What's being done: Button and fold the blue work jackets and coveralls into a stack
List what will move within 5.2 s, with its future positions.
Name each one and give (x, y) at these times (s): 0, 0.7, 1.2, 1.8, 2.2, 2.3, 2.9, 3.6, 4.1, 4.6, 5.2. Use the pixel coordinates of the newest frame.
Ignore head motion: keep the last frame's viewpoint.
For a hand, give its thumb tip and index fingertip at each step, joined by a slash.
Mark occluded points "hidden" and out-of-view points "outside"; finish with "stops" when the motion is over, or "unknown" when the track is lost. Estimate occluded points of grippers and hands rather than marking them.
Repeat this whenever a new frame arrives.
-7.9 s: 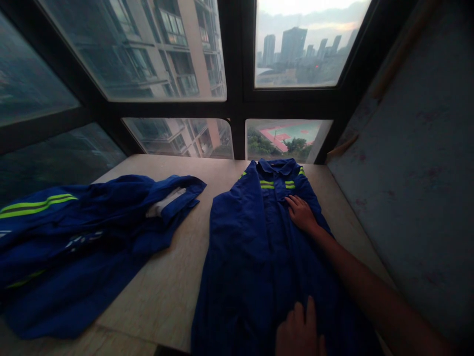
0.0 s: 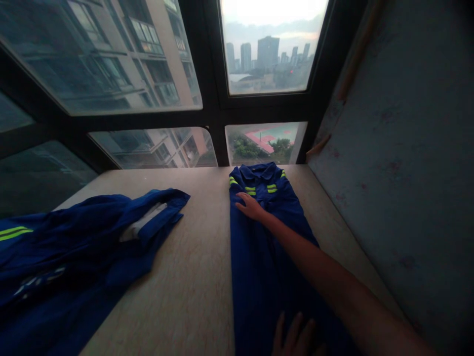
blue work jacket with neon stripes: (273, 247) (280, 262) (282, 268) (281, 279) (278, 257) (273, 247) (267, 234) (265, 236) (266, 235) (272, 280) (271, 289)
right hand: (237, 206)/(234, 196) outside outside outside (276, 248)/(263, 249) (266, 211)/(256, 210) (303, 225)/(303, 217) (283, 220)/(279, 209) (280, 223)/(279, 211) (291, 264)/(287, 244) (323, 277)/(304, 271)

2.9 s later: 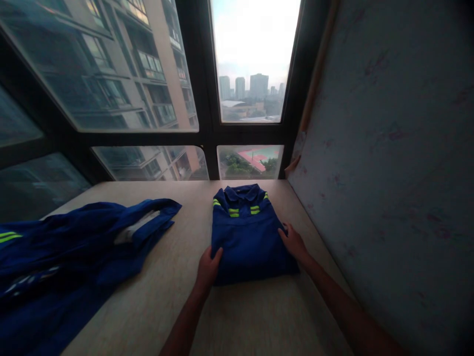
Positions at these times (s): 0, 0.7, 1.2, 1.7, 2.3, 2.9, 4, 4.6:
blue work jacket with neon stripes: (250, 237) (248, 239) (249, 240) (252, 277) (251, 286) (250, 284) (248, 244) (244, 237)
left hand: (222, 248)/(221, 245) (234, 239)/(234, 225) (237, 239)/(236, 225) (231, 283)/(234, 260) (200, 301)/(218, 290) (203, 293)/(220, 286) (208, 253)/(212, 248) (212, 243)/(207, 241)
right hand: (280, 230)/(281, 224) (263, 226)/(261, 217) (262, 229)/(262, 219) (269, 263)/(266, 246) (296, 273)/(279, 269) (291, 276)/(279, 265) unknown

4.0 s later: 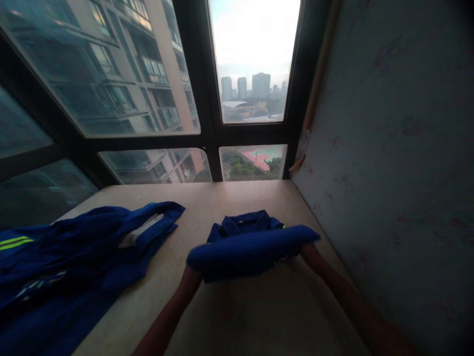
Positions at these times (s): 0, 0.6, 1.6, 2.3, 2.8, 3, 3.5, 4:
blue work jacket with neon stripes: (252, 247) (248, 240) (252, 242) (257, 241) (273, 202) (276, 195) stops
left hand: (212, 257)/(216, 251) (216, 246)/(211, 244) (215, 253)/(213, 248) (211, 259)/(213, 254) (213, 262)/(217, 259) (214, 263)/(218, 260) (217, 265)/(222, 263) (200, 261)/(202, 252)

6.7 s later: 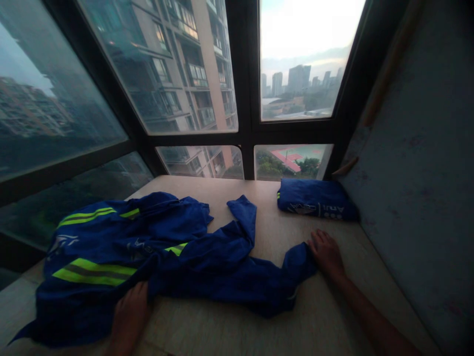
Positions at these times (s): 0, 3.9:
blue work jacket with white pocket lining: (189, 265) (259, 250)
left hand: (141, 303)/(150, 286) (228, 179)/(226, 173)
right hand: (310, 241)/(311, 234) (280, 174)/(280, 162)

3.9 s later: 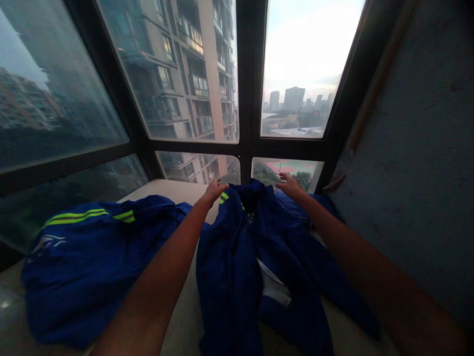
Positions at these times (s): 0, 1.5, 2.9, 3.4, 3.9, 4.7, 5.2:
blue work jacket with white pocket lining: (256, 257) (256, 255) (257, 260) (261, 285) (266, 280) (260, 288) (266, 288)
left hand: (231, 187)/(229, 181) (166, 268)/(163, 258) unknown
right hand: (277, 185)/(277, 175) (344, 265)/(342, 258) (352, 267)/(346, 267) (377, 324)/(366, 311) (310, 295)/(313, 280) (344, 315)/(342, 310) (303, 328)/(289, 314)

